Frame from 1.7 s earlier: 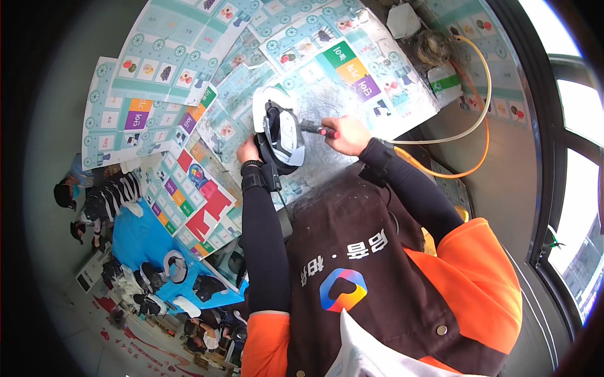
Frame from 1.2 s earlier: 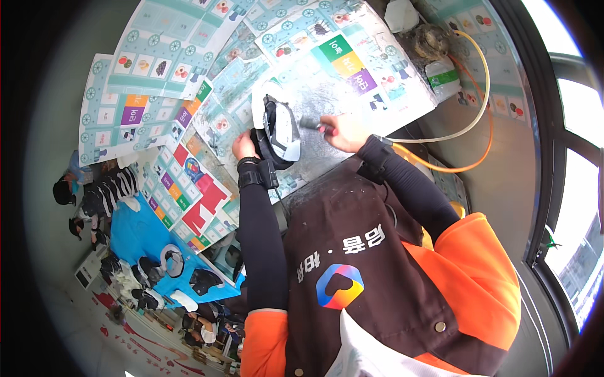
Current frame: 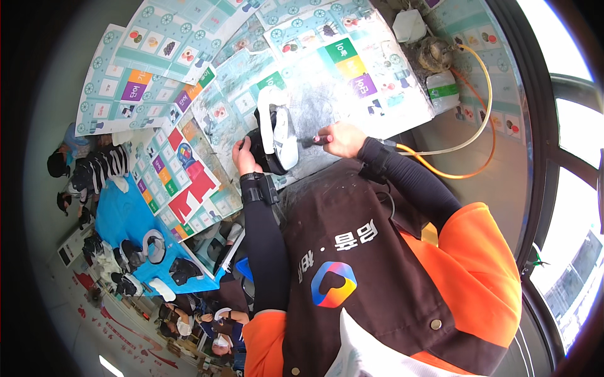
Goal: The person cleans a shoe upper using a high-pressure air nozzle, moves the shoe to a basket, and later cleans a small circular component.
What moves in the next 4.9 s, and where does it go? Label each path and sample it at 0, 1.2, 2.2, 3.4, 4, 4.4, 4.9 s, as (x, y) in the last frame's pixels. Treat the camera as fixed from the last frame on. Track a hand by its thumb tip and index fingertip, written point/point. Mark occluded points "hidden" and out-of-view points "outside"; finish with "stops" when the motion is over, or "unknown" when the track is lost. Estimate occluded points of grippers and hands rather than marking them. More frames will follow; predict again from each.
black shoe upper with white lining: (272, 131) (264, 130) (271, 143) (274, 143) (274, 148) stops
spray nozzle gun with red knob and hoses: (316, 140) (306, 129) (312, 124) (312, 129) (313, 141) (310, 145) (316, 136)
right hand: (326, 140)/(324, 143) (318, 133)/(316, 134) (322, 130)/(320, 129) (320, 136)/(320, 135) (323, 144)/(321, 144) (320, 152)/(317, 150) (326, 144)/(322, 141)

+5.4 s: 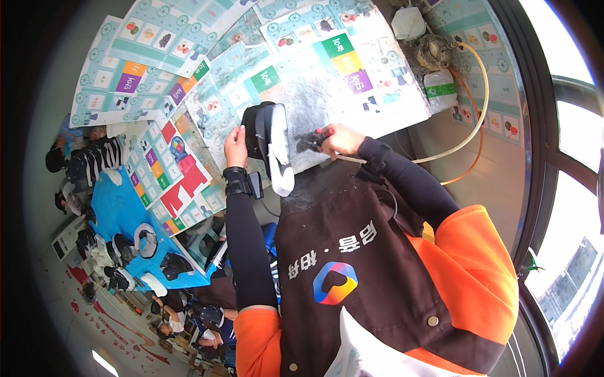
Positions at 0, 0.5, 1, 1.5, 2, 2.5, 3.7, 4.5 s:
black shoe upper with white lining: (269, 144) (275, 134) (259, 122) (271, 116) (270, 118) (239, 90) (264, 122) (268, 131)
spray nozzle gun with red knob and hoses: (313, 141) (359, 103) (332, 104) (316, 115) (316, 107) (326, 93) (325, 116) (320, 125)
left hand: (243, 125)/(246, 128) (266, 140)/(254, 135) (264, 100)/(260, 97) (280, 94)/(283, 88) (279, 91)/(277, 87) (260, 90)/(261, 81) (287, 129)/(278, 123) (292, 149)/(282, 143)
right hand: (328, 150)/(329, 151) (366, 118)/(358, 112) (343, 121)/(334, 112) (327, 114)/(328, 116) (330, 109)/(330, 110) (339, 105)/(334, 98) (332, 118)/(332, 122) (329, 125)/(333, 130)

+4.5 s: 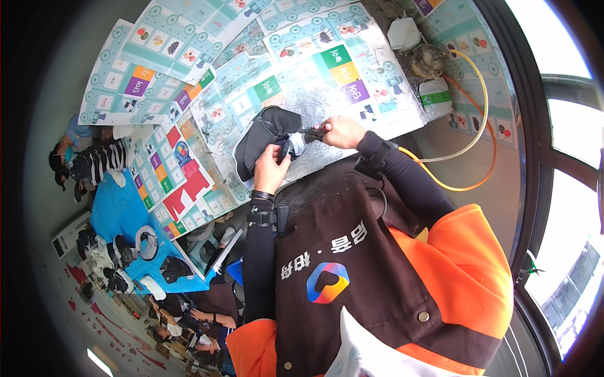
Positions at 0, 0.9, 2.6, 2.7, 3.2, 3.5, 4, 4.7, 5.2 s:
black shoe upper with white lining: (266, 139) (259, 133) (267, 123) (268, 122) (269, 123) (269, 122) (256, 110) (259, 112) (254, 108)
spray nozzle gun with red knob and hoses: (315, 133) (385, 88) (364, 93) (336, 114) (335, 116) (338, 121) (336, 126) (349, 124) (346, 121)
left hand: (289, 156)/(280, 151) (223, 157)/(224, 150) (246, 121)/(249, 122) (248, 120)/(250, 121) (250, 121)/(250, 122) (251, 119)/(251, 121) (223, 120)/(224, 113) (224, 119)/(225, 110) (225, 112)/(223, 104)
right hand: (324, 133)/(328, 137) (380, 101)/(388, 89) (368, 106)/(366, 100) (345, 126)/(337, 121) (342, 129)/(340, 124) (346, 131)/(344, 127) (344, 138)/(342, 128) (358, 133)/(357, 127) (358, 131)/(355, 124)

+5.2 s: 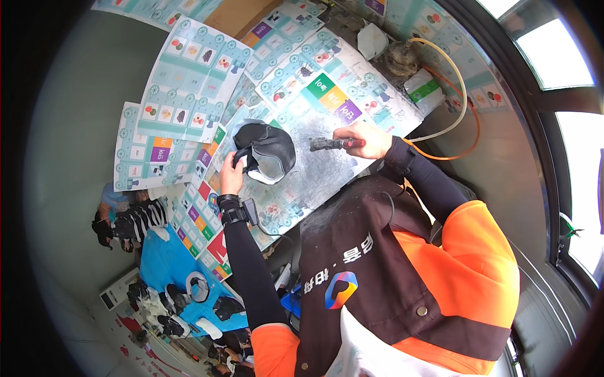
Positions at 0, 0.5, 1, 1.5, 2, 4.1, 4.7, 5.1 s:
black shoe upper with white lining: (265, 152) (267, 150) (276, 152) (279, 154) (277, 169) (232, 298) stops
spray nozzle gun with red knob and hoses: (336, 144) (339, 132) (331, 138) (340, 133) (364, 87) hidden hidden hidden
left hand: (241, 161)/(238, 155) (241, 158)/(239, 152) (250, 156)/(249, 150) (253, 160)/(252, 154) (243, 194)/(243, 192) (337, 325)/(343, 324) (317, 299)/(321, 298) (329, 297)/(333, 293)
right hand: (349, 149)/(345, 143) (352, 136)/(349, 133) (346, 143)/(342, 138) (353, 138)/(350, 134) (372, 101)/(368, 89) (211, 284)/(212, 281) (269, 271)/(269, 265) (275, 266)/(276, 264)

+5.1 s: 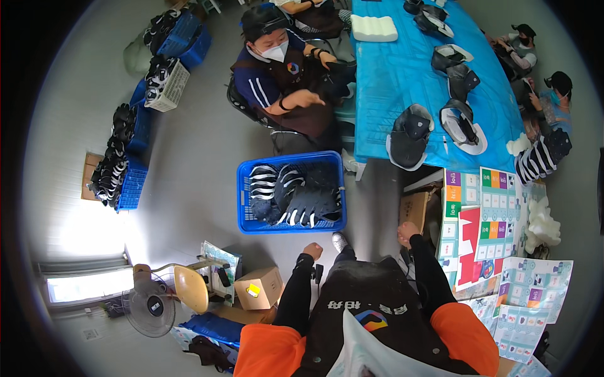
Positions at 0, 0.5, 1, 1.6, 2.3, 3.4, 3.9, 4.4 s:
left hand: (320, 246)/(317, 249) (298, 257)/(299, 259) (304, 255)/(304, 257) (305, 247)/(304, 249) (302, 242)/(302, 243) (298, 259)/(297, 260) (304, 266)/(303, 268) (309, 266)/(307, 269)
right hand: (397, 228)/(398, 233) (389, 219)/(391, 223) (399, 219)/(401, 222) (398, 220)/(400, 224) (398, 215)/(399, 219) (408, 211)/(407, 215) (444, 175)/(436, 162) (409, 222)/(408, 227)

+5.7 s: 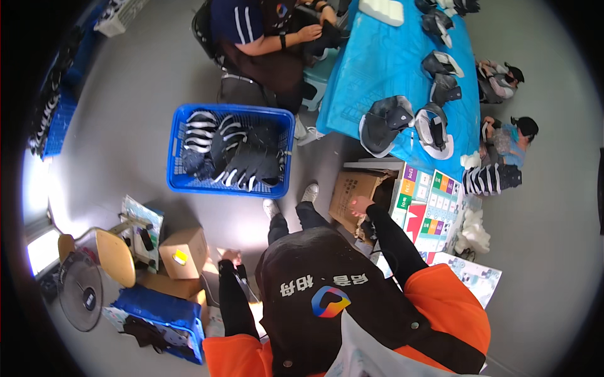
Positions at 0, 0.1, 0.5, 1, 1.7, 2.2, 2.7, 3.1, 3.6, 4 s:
stack of white foam pads: (323, 108) (323, 108) (323, 108) (323, 108) (327, 104) (333, 133) (342, 183) (389, 212) (384, 212) (403, 253)
left hand: (242, 251)/(241, 255) (244, 235)/(245, 239) (285, 187)/(279, 184) (294, 173)/(288, 158) (293, 173)/(288, 159) (292, 173)/(287, 158) (254, 216)/(250, 208) (229, 232)/(232, 230) (247, 240)/(248, 239) (237, 281)/(236, 281)
right hand: (348, 206)/(351, 208) (343, 206)/(346, 208) (335, 164)/(342, 159) (326, 130)/(330, 118) (319, 108)/(333, 109) (331, 137)/(336, 139) (339, 207)/(344, 205) (373, 243)/(381, 237) (358, 234)/(365, 229) (352, 289)/(346, 288)

